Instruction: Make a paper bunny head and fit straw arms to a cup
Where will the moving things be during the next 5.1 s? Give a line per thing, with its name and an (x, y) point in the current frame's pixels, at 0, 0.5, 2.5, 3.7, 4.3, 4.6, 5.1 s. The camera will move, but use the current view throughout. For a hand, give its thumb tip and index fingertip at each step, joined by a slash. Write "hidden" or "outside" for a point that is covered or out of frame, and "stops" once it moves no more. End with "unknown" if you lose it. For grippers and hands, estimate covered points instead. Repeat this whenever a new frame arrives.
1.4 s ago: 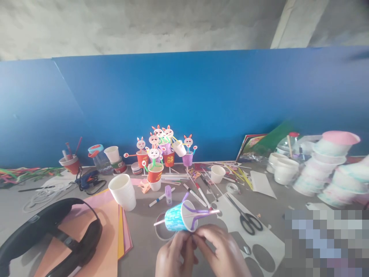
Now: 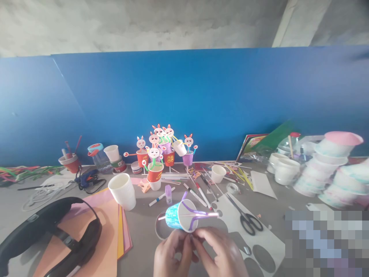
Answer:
blue paper cup with purple straw arms: (181, 216) (180, 216) (184, 215) (183, 223) (182, 229) stops
right hand: (199, 234)/(194, 240) (198, 237)/(197, 245) (197, 243)/(193, 242) (194, 234)/(199, 239) (194, 237)/(199, 243) (198, 238)/(201, 245) (198, 238)/(201, 243)

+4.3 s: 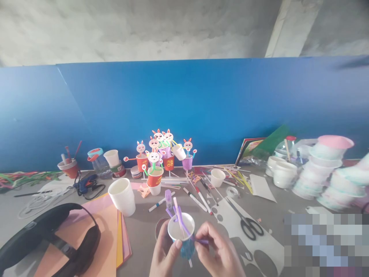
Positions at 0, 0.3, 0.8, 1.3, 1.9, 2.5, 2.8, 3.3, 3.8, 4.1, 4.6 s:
blue paper cup with purple straw arms: (182, 235) (181, 235) (181, 237) (181, 238) (182, 234) (187, 240) (188, 241) (188, 240) (190, 242) (190, 243) (190, 246)
left hand: (177, 237)/(175, 220) (180, 237)/(179, 222) (180, 237)/(177, 222) (176, 234)/(175, 221) (175, 231)/(174, 216) (180, 242)/(185, 222) (181, 243)/(185, 223) (180, 242)/(184, 222) (182, 246)/(186, 225) (181, 250)/(185, 226) (184, 257)/(187, 232)
right hand: (194, 242)/(199, 248) (198, 243)/(201, 250) (198, 244)/(202, 248) (197, 235)/(202, 247) (204, 226)/(205, 238) (195, 233)/(198, 241) (196, 232)/(199, 241) (197, 226)/(199, 240) (204, 271)/(195, 253) (197, 270)/(200, 258) (204, 272)/(205, 263)

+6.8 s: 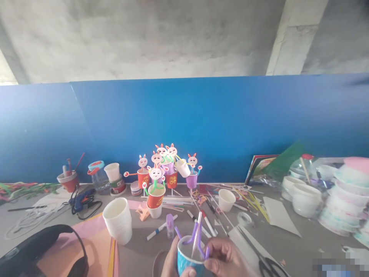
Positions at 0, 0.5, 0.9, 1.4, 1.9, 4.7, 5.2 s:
blue paper cup with purple straw arms: (191, 256) (190, 261) (189, 262) (188, 259) (185, 258) (192, 270) (188, 263)
right hand: (203, 263)/(208, 267) (207, 270)/(205, 262) (204, 262)/(210, 263) (203, 262)/(202, 251) (207, 249)/(205, 254) outside (205, 272)/(210, 260)

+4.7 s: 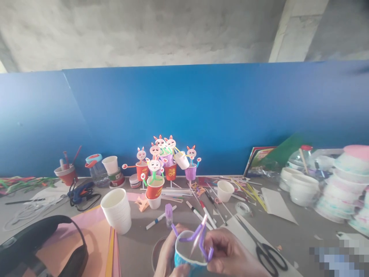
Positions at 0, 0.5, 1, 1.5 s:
blue paper cup with purple straw arms: (191, 254) (187, 248) (189, 245) (190, 243)
right hand: (209, 272)/(213, 262) (204, 255)/(208, 245) (204, 241)/(203, 246) (194, 256)/(189, 214)

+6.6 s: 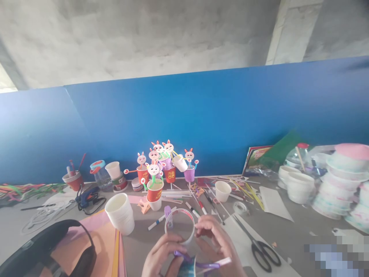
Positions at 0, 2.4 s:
large thin roll of tape: (180, 227) (174, 232)
left hand: (180, 257)/(185, 255) (172, 244)/(177, 242)
right hand: (198, 238)/(198, 234) (207, 223)/(200, 213)

